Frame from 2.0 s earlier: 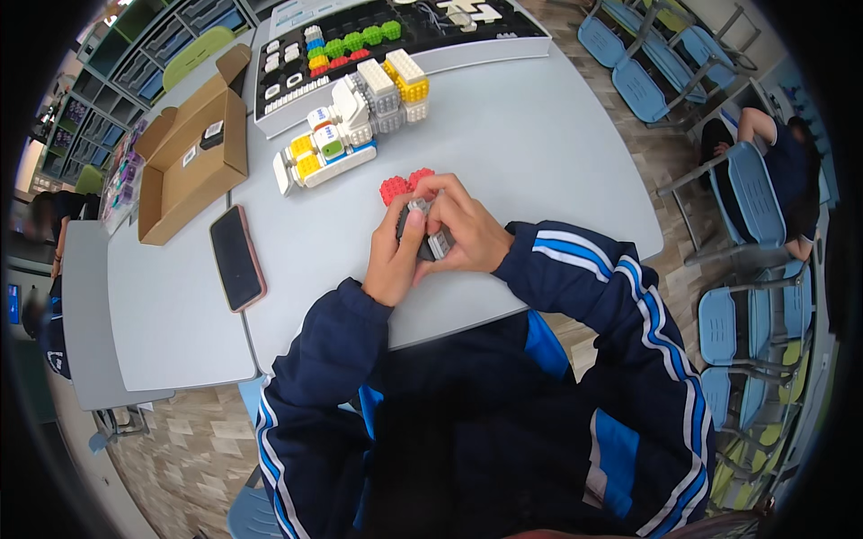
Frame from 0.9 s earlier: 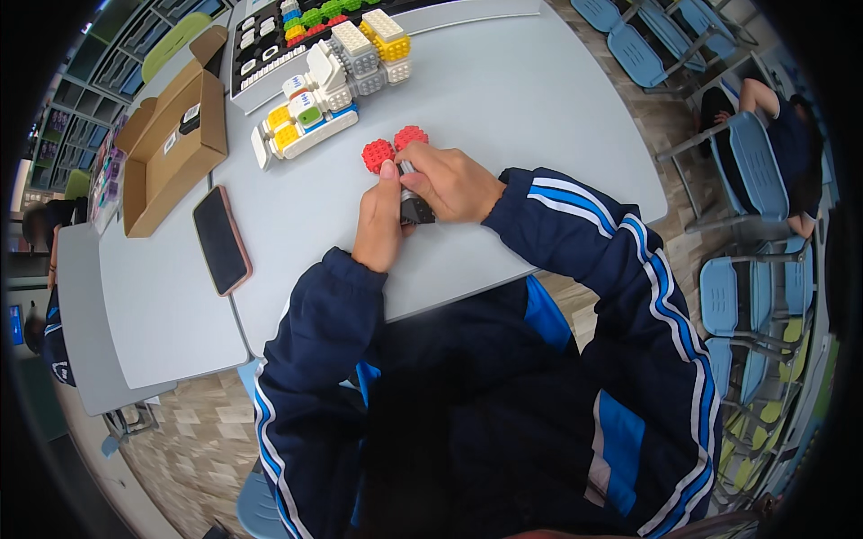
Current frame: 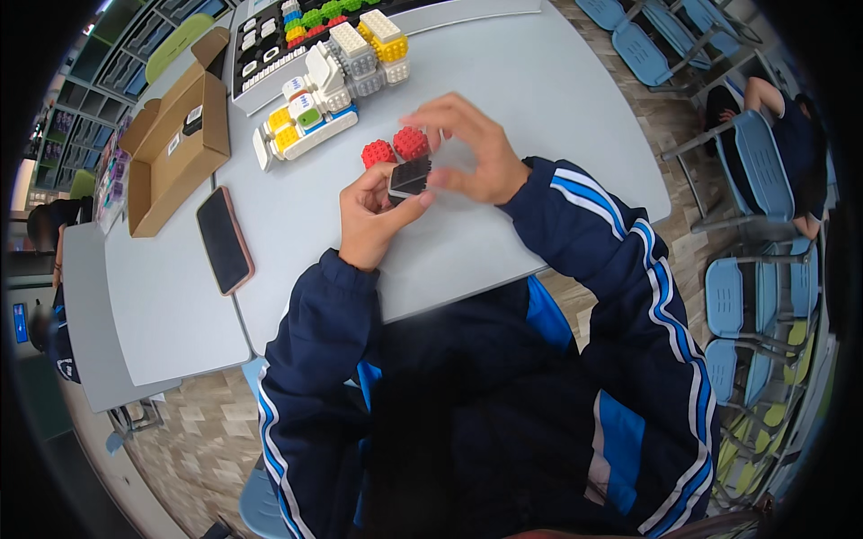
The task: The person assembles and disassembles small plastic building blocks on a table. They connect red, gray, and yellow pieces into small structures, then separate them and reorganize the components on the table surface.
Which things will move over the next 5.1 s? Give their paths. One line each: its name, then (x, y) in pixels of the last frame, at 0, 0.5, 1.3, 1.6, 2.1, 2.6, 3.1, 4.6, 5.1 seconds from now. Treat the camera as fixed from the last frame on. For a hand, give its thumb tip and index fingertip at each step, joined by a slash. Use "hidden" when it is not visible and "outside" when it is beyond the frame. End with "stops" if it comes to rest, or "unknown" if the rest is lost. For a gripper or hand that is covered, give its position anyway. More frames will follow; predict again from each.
black wedge block: (411, 175) (426, 205) (460, 159) (479, 87) stops
black wedge block: (396, 195) (408, 218) (415, 225) (421, 224) (395, 186) (404, 187) (414, 187) (433, 190) (433, 190)
gray connector plate: (396, 186) (411, 207) (427, 219) (415, 201) (392, 171) (411, 166) (431, 161) (413, 117) (413, 117)
left hand: (433, 195)/(416, 178) (436, 222)/(415, 211) (450, 235)/(434, 227) (418, 194)/(428, 211) (393, 179)/(390, 159) (422, 186)/(420, 154) (417, 189)/(415, 146) (429, 212)/(426, 160) (401, 176)/(384, 142)
right hand: (423, 187)/(407, 127) (413, 196)/(436, 197) (457, 107)/(452, 170) (454, 90)/(479, 91) (408, 166)/(412, 154) (408, 171)/(405, 184) (428, 143)/(434, 185) (451, 201)/(420, 149) (422, 160)/(401, 138)

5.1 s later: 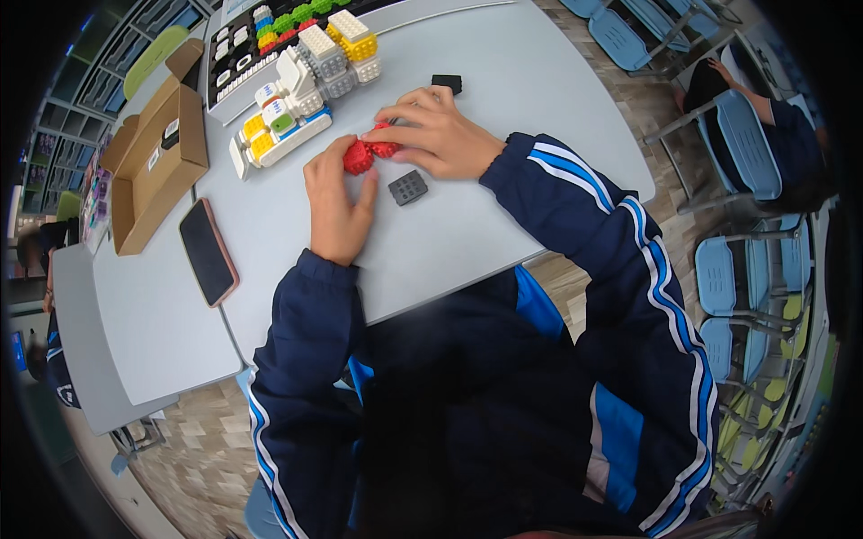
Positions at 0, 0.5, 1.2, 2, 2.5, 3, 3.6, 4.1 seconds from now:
red studded block: (384, 140) (378, 116) (370, 139) stops
black wedge block: (448, 84) (448, 84) (448, 84) (393, 125) (382, 146) (386, 146) stops
black wedge block: (407, 187) (407, 187) (407, 187) (359, 163) (359, 160) (360, 159) (365, 162) (369, 165)
right hand: (397, 158)/(374, 137) (389, 138)/(376, 100) (420, 97)/(415, 63) (408, 116)/(381, 118) (393, 145)/(377, 134) (391, 142)/(379, 136) stops

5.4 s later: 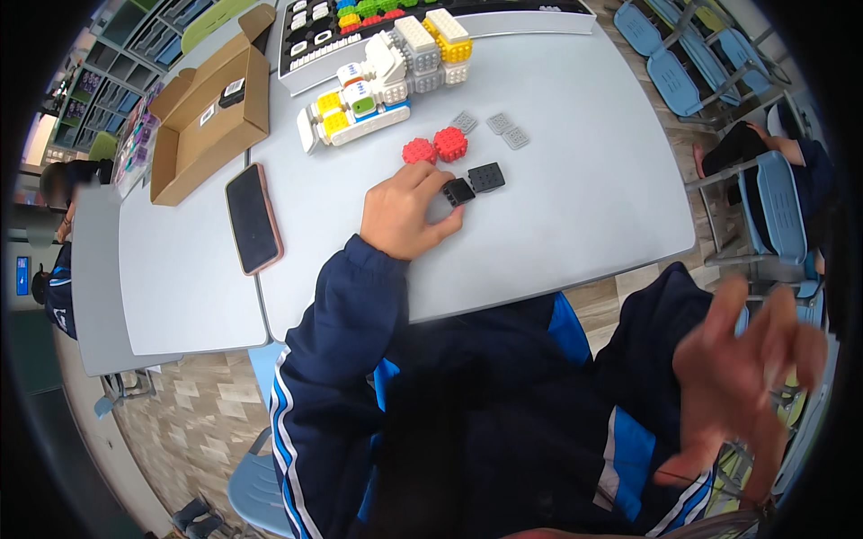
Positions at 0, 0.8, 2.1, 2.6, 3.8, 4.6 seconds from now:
red studded block: (419, 152) (419, 152) (419, 152) (419, 152) (419, 152) outside
red studded block: (450, 144) (450, 144) (450, 144) (450, 144) (452, 141) outside
right hand: (687, 414)/(727, 354) (618, 523)/(653, 483) (586, 200)/(570, 173) (758, 376)/(613, 420) (460, 160)/(423, 128) outside

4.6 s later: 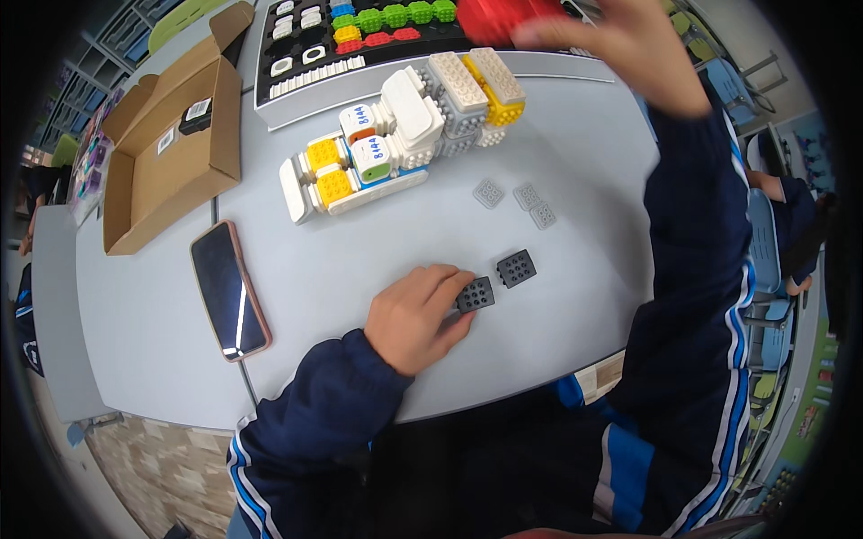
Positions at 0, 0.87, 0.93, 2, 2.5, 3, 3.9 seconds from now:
red studded block: (485, 16) (436, 32) (434, 34) (433, 31) (433, 31) (433, 31) hidden
red studded block: (533, 16) (457, 23) (456, 24) (462, 30) hidden hidden hidden
gray connector plate: (542, 216) (542, 216) (542, 216) (542, 216) (542, 216) (542, 216) (531, 193)
right hand: (522, 34)/outside (455, 37)/(438, 19) (455, 38)/(438, 24) (437, 24)/(428, 23) (473, 16)/(456, 11) (573, 186)/(567, 152) (541, 209)/(538, 181)

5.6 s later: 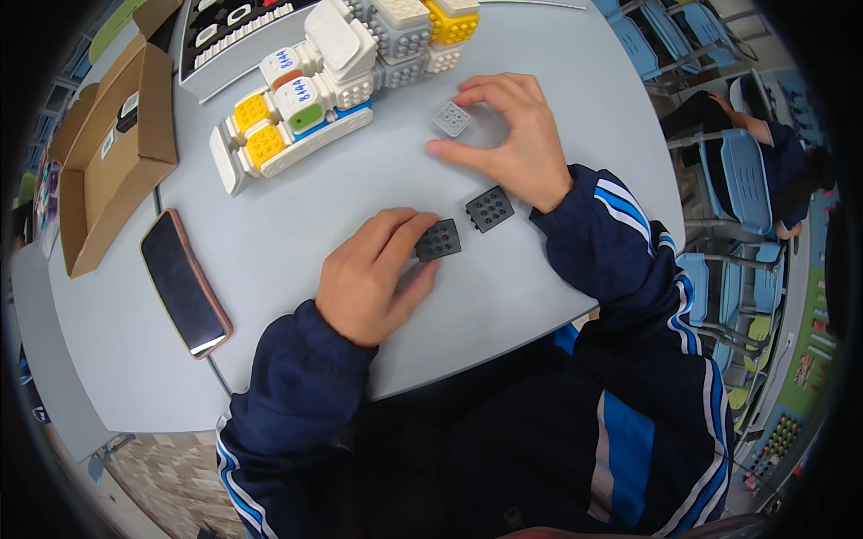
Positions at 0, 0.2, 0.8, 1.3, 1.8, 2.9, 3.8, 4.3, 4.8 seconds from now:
black wedge block: (437, 240) (436, 238) (422, 229) stops
gray connector plate: (452, 119) (451, 117) (453, 138) (440, 256) (418, 269) (420, 274) (402, 296) (425, 300) (449, 305)
left hand: (424, 265)/(430, 221) (423, 264)/(430, 220) (424, 260)/(404, 197) (406, 291)/(413, 189) (403, 276)/(392, 217) (429, 295)/(393, 194) (430, 304)/(387, 225) (446, 338)/(420, 216) (170, 208)/(140, 208)
right hand: (446, 144)/(467, 107) (441, 142)/(464, 108) (456, 161)/(461, 125) (449, 266)/(422, 237) (424, 287)/(388, 243) (432, 263)/(394, 257) (429, 291)/(413, 277) (441, 297)/(422, 286) (443, 305)/(424, 283)

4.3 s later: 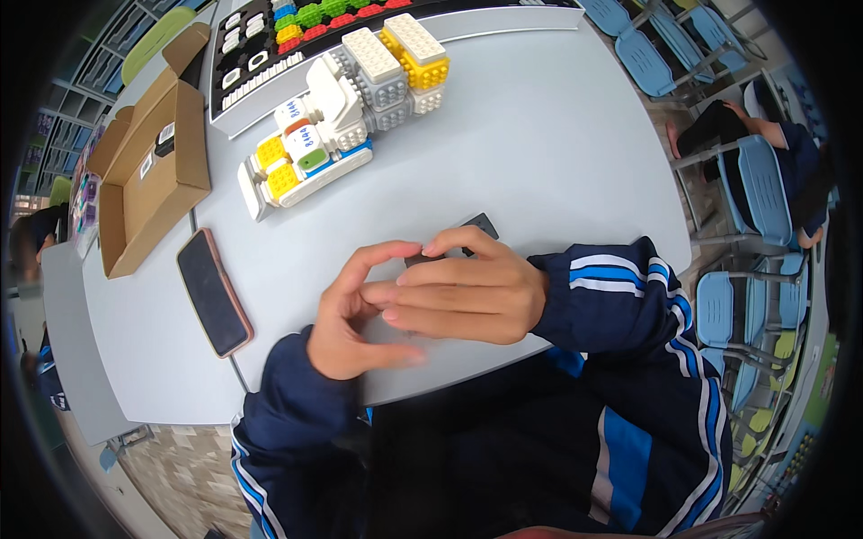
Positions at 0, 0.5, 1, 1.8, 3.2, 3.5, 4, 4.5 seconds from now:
gray connector plate: (408, 320) (428, 324) (418, 330) hidden (516, 217) (721, 36) outside outside
left hand: (428, 355)/(407, 247) (203, 231)/(177, 229) (204, 237)/(156, 223) (203, 238)/(170, 213) (202, 247)/(182, 212) (597, 176)/(607, 104) (497, 7)/(479, 3) outside

